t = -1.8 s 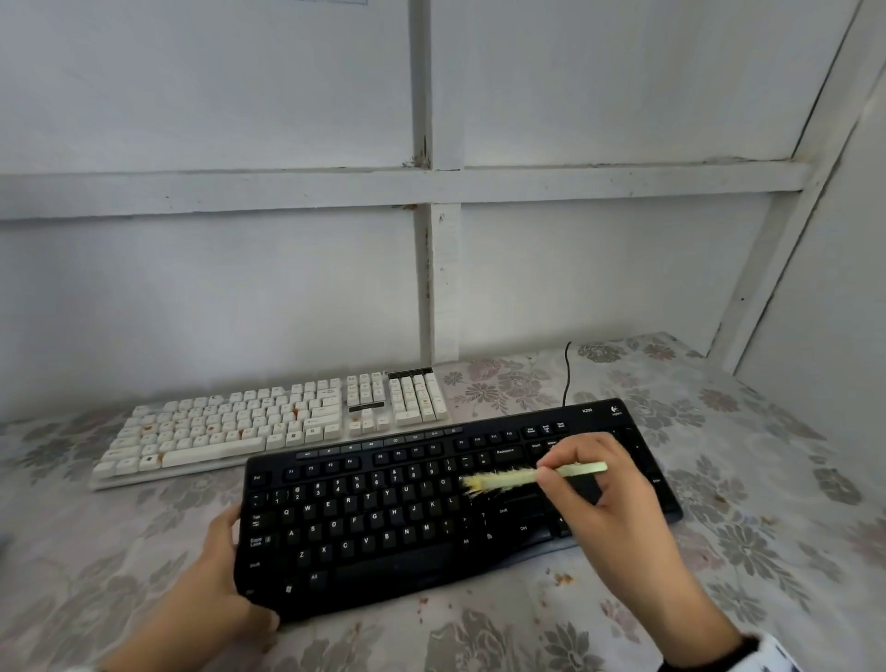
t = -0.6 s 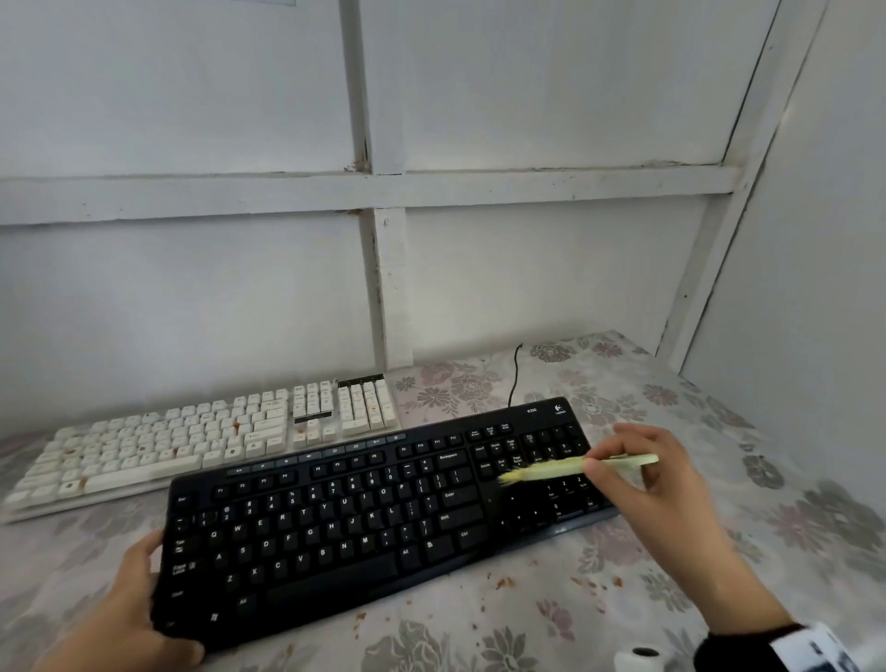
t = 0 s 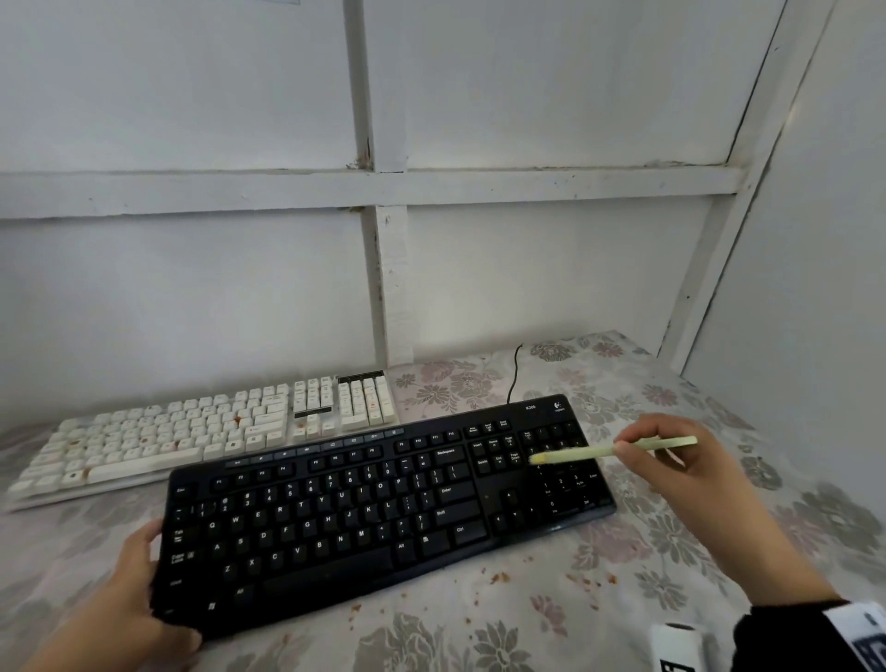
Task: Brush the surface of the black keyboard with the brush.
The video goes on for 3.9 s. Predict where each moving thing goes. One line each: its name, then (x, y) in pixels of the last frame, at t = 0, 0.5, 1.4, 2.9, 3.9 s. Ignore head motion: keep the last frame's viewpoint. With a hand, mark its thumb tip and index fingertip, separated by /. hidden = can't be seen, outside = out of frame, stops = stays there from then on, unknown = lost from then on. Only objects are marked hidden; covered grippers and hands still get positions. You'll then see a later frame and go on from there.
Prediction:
green hand brush with yellow bristles: hidden hidden (183, 591) (327, 542) (448, 509)

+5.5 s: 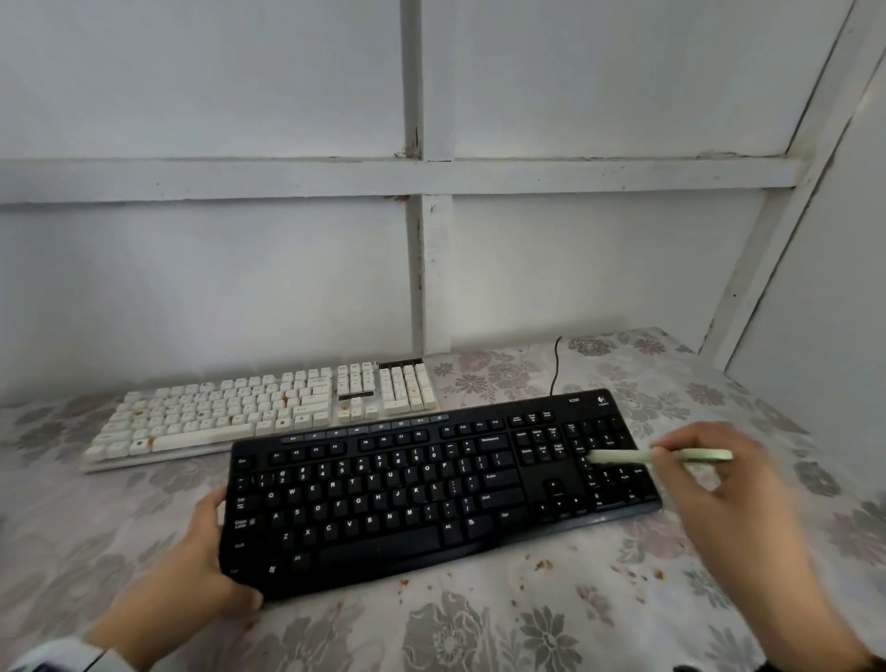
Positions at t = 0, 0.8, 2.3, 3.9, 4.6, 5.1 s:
green hand brush with yellow bristles: hidden (285, 550) (475, 521) hidden (363, 589) (448, 570)

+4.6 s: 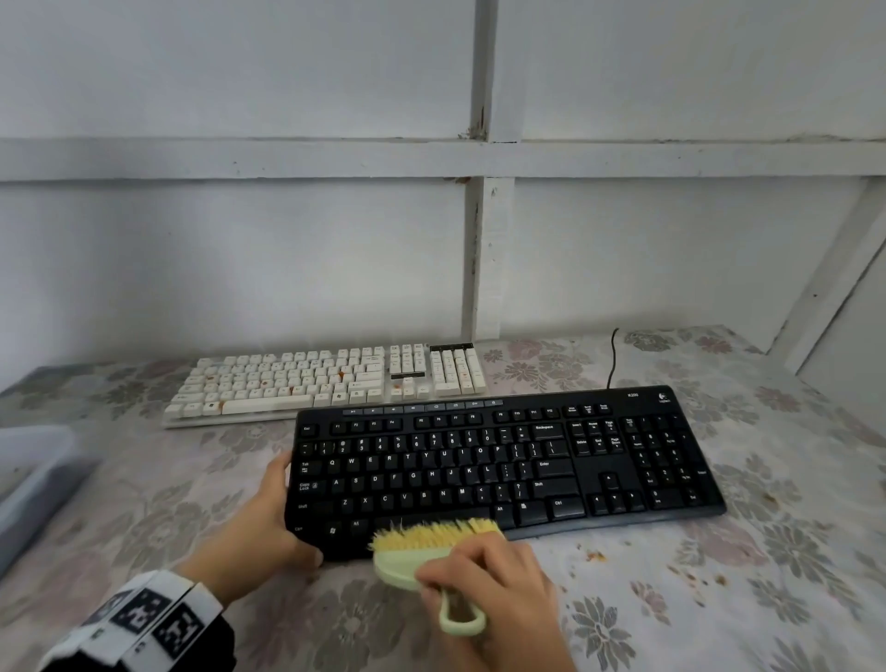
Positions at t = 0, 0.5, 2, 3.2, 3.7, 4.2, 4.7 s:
black keyboard: (501, 466) (497, 468) hidden hidden hidden (491, 481) (477, 472)
green hand brush with yellow bristles: (426, 557) (511, 548) (717, 510) hidden hidden (766, 543) (579, 499)
right hand: (415, 609)/(416, 588) (518, 580)/(509, 567) (754, 529)/(755, 528) unknown

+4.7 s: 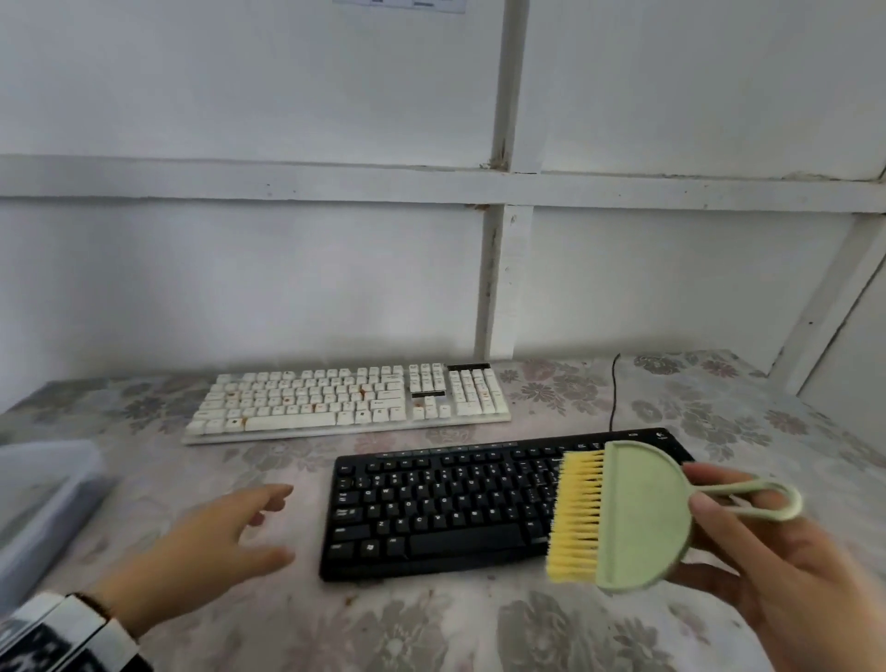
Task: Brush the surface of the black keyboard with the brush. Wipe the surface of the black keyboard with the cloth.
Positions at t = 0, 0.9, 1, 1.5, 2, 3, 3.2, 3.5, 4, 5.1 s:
green hand brush with yellow bristles: (630, 515) (324, 499) (268, 465) outside outside outside outside outside outside outside
gray cloth: hidden outside outside outside outside outside (29, 454) (185, 435) (410, 461) (457, 444)
left hand: (315, 577)/(308, 483) outside outside outside outside outside outside outside (379, 435)/(392, 396) (352, 478)/(336, 441)
right hand: (680, 520)/(662, 483) (310, 428)/(312, 434) (259, 406)/(259, 404) outside outside (10, 457)/(23, 455) (52, 409)/(75, 384) (191, 385)/(187, 376) (412, 396)/(407, 386) (418, 404)/(415, 410)

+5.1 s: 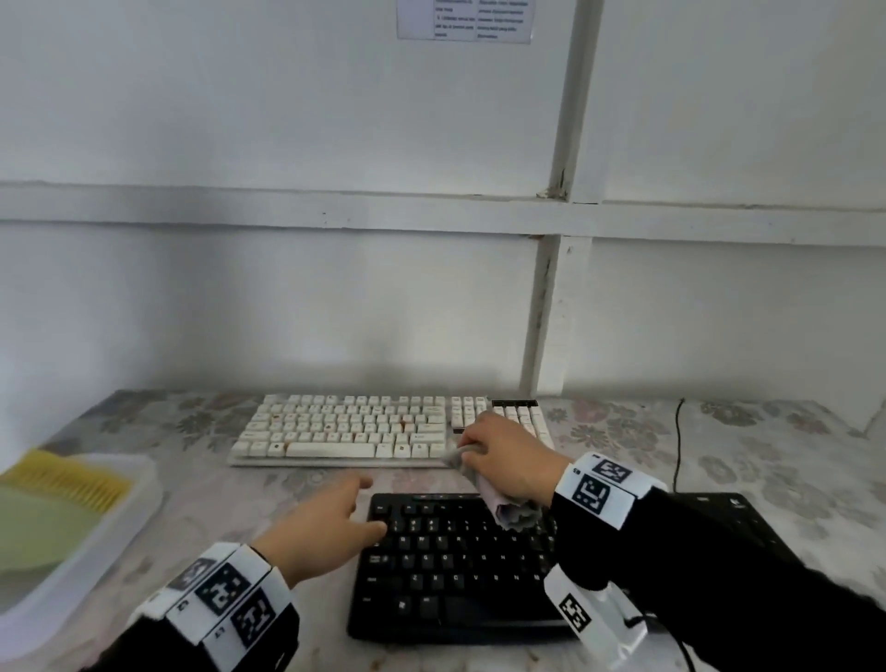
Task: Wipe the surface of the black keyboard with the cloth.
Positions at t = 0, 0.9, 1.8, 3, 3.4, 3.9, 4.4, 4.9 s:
black keyboard: (561, 565) (588, 562) (567, 564) (589, 562) (578, 564) (570, 562) (577, 564) (569, 564)
gray cloth: (501, 496) (423, 510) (664, 474) (431, 536) (487, 514) (557, 516) (459, 527) (631, 520)
left hand: (389, 524)/(374, 478) (394, 629)/(402, 501) (400, 626)/(409, 504) (384, 624)/(391, 515) (380, 626)/(388, 517) (383, 628)/(396, 522) (378, 631)/(391, 521) (377, 633)/(389, 521)
right hand: (461, 446)/(457, 452) (402, 481)/(400, 487) (673, 475)/(662, 474) (400, 491)/(399, 496) (496, 498)/(479, 508) (508, 476)/(520, 496) (462, 503)/(458, 517) (612, 482)/(617, 499)

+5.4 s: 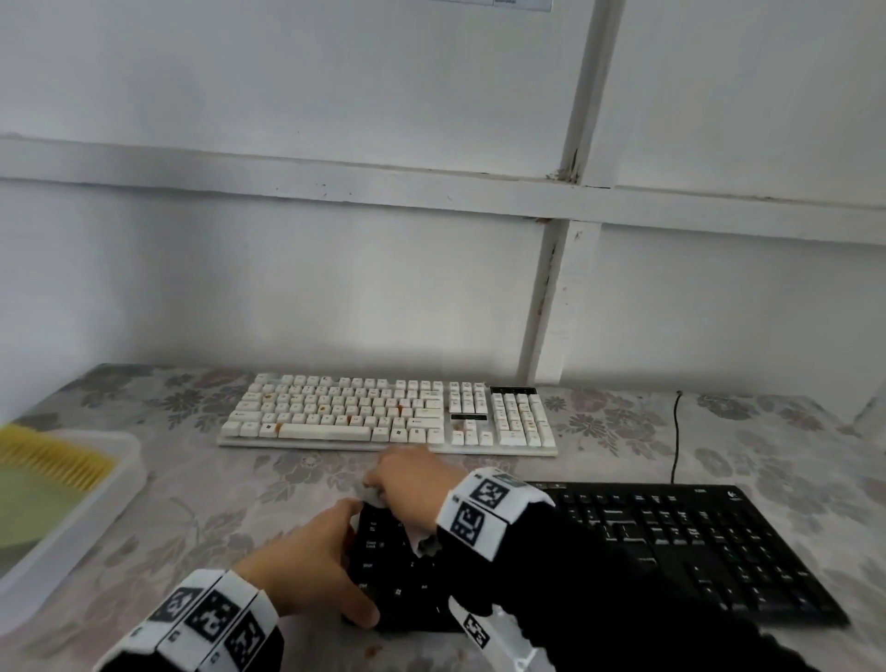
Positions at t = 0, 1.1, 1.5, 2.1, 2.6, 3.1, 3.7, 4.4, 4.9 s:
black keyboard: (581, 554) (566, 558) (565, 559) (565, 559) (562, 558) (579, 556) stops
gray cloth: (401, 524) (727, 532) (626, 523) (738, 534) (724, 539) (432, 492) (474, 502) (406, 471) (537, 525)
right hand: (387, 484)/(388, 494) (704, 487)/(698, 498) (586, 482)/(576, 493) (708, 483)/(706, 497) (705, 491)/(696, 505) (450, 487)/(440, 497) (503, 509)/(477, 518) (395, 506)/(392, 512) (540, 499)/(530, 509)

